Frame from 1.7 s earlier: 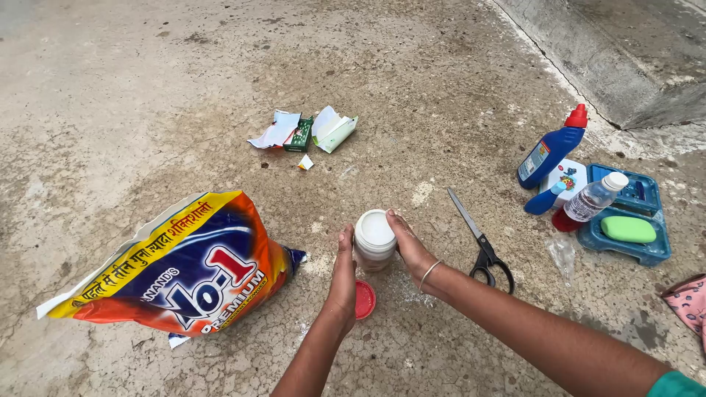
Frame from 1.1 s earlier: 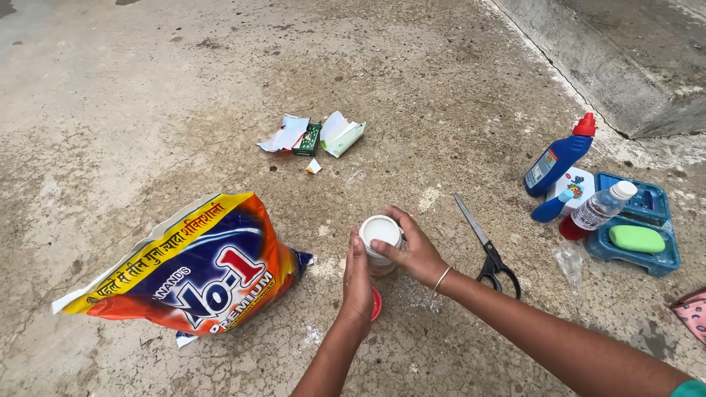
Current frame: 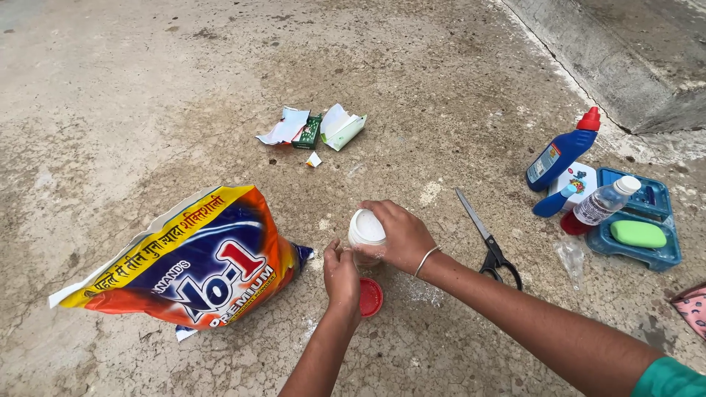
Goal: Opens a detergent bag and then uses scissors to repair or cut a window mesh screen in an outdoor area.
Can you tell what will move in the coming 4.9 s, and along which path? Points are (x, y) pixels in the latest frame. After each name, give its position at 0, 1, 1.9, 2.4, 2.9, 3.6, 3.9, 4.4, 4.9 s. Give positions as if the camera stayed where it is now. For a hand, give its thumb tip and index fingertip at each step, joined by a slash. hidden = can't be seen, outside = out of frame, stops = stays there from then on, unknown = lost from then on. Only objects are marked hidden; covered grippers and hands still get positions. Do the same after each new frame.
clear plastic jar with white neck: (367, 239) (366, 238) hidden hidden (366, 244) (369, 247) (358, 249) (356, 254) (346, 266)
pinkish-red jar lid: (367, 297) (329, 227) (369, 223) (371, 222) (367, 222) (370, 223) (361, 225) (358, 231) (355, 251)
left hand: (347, 250)/(336, 241) (350, 229)/(307, 221) (385, 247)/(359, 201) (383, 244)/(362, 200) (374, 244)/(343, 203) (346, 231)/(345, 220) (376, 263)/(343, 216) (377, 263)/(343, 223) (371, 274)/(343, 238)
right hand: (357, 251)/(364, 203) (353, 253)/(361, 205) (365, 245)/(376, 202) (365, 246)/(374, 206) (356, 259)/(375, 195) (359, 267)/(373, 200) (356, 256)/(359, 205) (357, 265)/(354, 214) (366, 283)/(337, 240)

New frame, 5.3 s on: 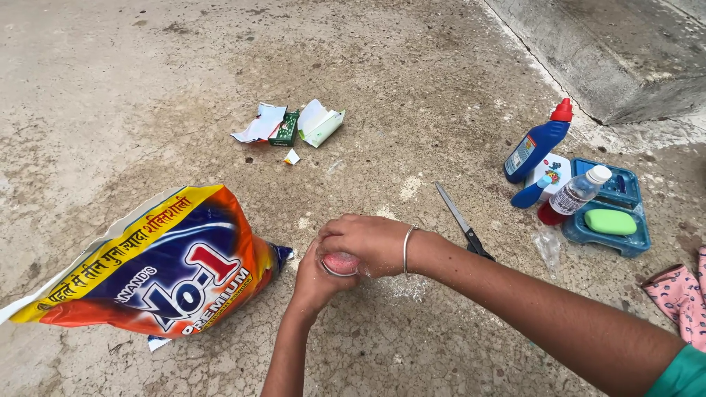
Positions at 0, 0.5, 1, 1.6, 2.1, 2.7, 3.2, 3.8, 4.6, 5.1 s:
clear plastic jar with white neck: (335, 272) (328, 262) (326, 260) (328, 263) (327, 259) (331, 263) stops
pinkish-red jar lid: (341, 260) (334, 250) (331, 244) (333, 252) (334, 245) (337, 250) (335, 250) (333, 253) (332, 252) (338, 255)
left hand: (363, 283)/(338, 229) (365, 274)/(338, 228) (359, 270)/(338, 225) (357, 267)/(333, 223) (366, 276)/(334, 223) (365, 271)/(338, 229) (361, 270)/(336, 233) (363, 272)/(335, 228) (360, 275)/(334, 230) (366, 279)/(337, 234)
right hand: (355, 280)/(320, 254) (342, 268)/(320, 230) (330, 272)/(325, 222) (338, 269)/(303, 232) (337, 271)/(325, 229) (345, 279)/(307, 235) (343, 271)/(311, 237) (342, 278)/(319, 238) stops

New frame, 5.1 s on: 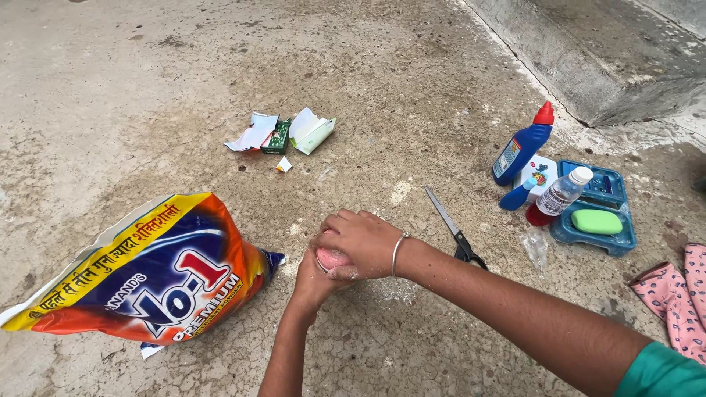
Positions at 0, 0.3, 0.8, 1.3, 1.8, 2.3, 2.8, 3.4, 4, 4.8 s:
clear plastic jar with white neck: (325, 269) (326, 268) (325, 261) (318, 251) (326, 240) (388, 213) hidden hidden (486, 227) (486, 227)
pinkish-red jar lid: (333, 257) (334, 254) (333, 241) (323, 232) (336, 225) (397, 194) (469, 201) (476, 216) (505, 206) (505, 206)
black-handled scissors: (460, 237) (460, 237) (460, 237) (460, 237) (460, 237) (460, 237) (460, 237) (460, 237) (462, 236) (387, 218)
left hand: (361, 280)/(332, 237) (356, 274)/(333, 238) (358, 268)/(332, 239) (355, 251)/(321, 221) (360, 256)/(320, 213) (415, 229)/(390, 181) (471, 237)/(455, 186) (481, 255)/(466, 208) (422, 284)/(420, 258) (380, 248)/(376, 245)
right hand: (341, 277)/(317, 243) (329, 284)/(316, 235) (325, 264)/(323, 218) (313, 259)/(313, 211) (326, 254)/(335, 202) (379, 218)/(399, 171) (449, 219)/(476, 178) (455, 231)/(481, 193) (426, 276)/(425, 243) (372, 227)/(383, 205)

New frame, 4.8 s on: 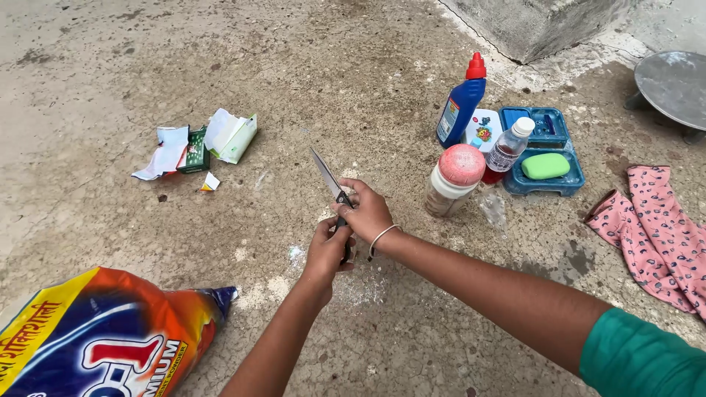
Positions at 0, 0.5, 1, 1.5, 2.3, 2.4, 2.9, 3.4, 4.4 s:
black-handled scissors: (343, 201) (205, 192) (169, 203) (155, 242) stops
orange and blue No-1 detergent bag: (99, 340) (99, 340) (99, 340) (99, 340) (120, 342) (117, 345) (115, 339) (150, 328) (159, 337)
left hand: (347, 227)/(344, 224) (227, 193)/(208, 194) (221, 197)/(193, 199) (236, 185)/(211, 172) (63, 296)/(3, 262) (45, 295)/(40, 294) (36, 276)/(31, 299) (95, 286)/(79, 285) (80, 330)/(70, 325)
right hand: (335, 207)/(341, 181) (247, 195)/(241, 183) (227, 209)/(221, 189) (224, 218)/(220, 197) (99, 278)/(110, 257) (99, 277)/(114, 266) (107, 278)/(133, 267) (141, 276)/(144, 264) (145, 326)/(166, 308)

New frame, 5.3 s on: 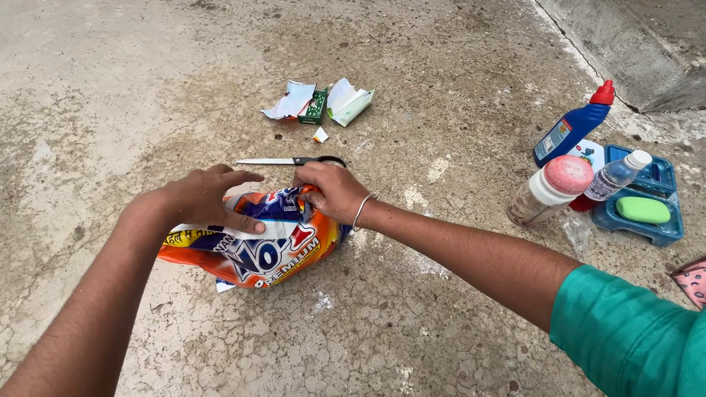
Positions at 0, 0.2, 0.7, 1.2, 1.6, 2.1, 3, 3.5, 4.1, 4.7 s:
left hand: (260, 237)/(254, 181) (268, 249)/(262, 193) (268, 206)/(248, 189) (248, 222)/(226, 203) (249, 217)/(226, 192) (258, 206)/(257, 195) (267, 238)/(256, 183) (271, 228)/(247, 200) (269, 225)/(245, 214) (228, 258)/(217, 230)
right hand: (303, 196)/(300, 187) (298, 205)/(297, 184) (291, 204)/(292, 183) (303, 193)/(305, 181) (303, 190)/(307, 189) (303, 215)/(309, 204) (291, 216)/(289, 194) (292, 216)/(293, 189) (291, 203)/(294, 195) (290, 204)/(294, 192)

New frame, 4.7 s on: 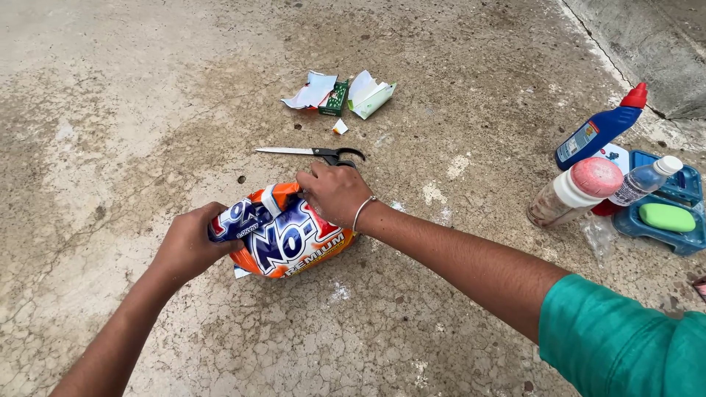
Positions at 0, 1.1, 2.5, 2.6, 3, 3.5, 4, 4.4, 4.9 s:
orange and blue No-1 detergent bag: (285, 232) (288, 241) (285, 245) stops
left hand: (242, 249)/(232, 220) (240, 257)/(233, 244) (245, 241)/(246, 219) (250, 244)/(249, 224) (249, 249)/(254, 238) (286, 233)/(276, 196) (277, 230)/(266, 223) (272, 241)/(262, 198) (269, 222)/(269, 206)
right hand: (304, 198)/(309, 185) (312, 208)/(320, 194) (298, 225)/(301, 198) (295, 230)/(295, 198) (297, 218)/(293, 212) (296, 227)/(294, 223) (286, 233)/(275, 191) (286, 217)/(285, 211) (290, 230)/(287, 198)

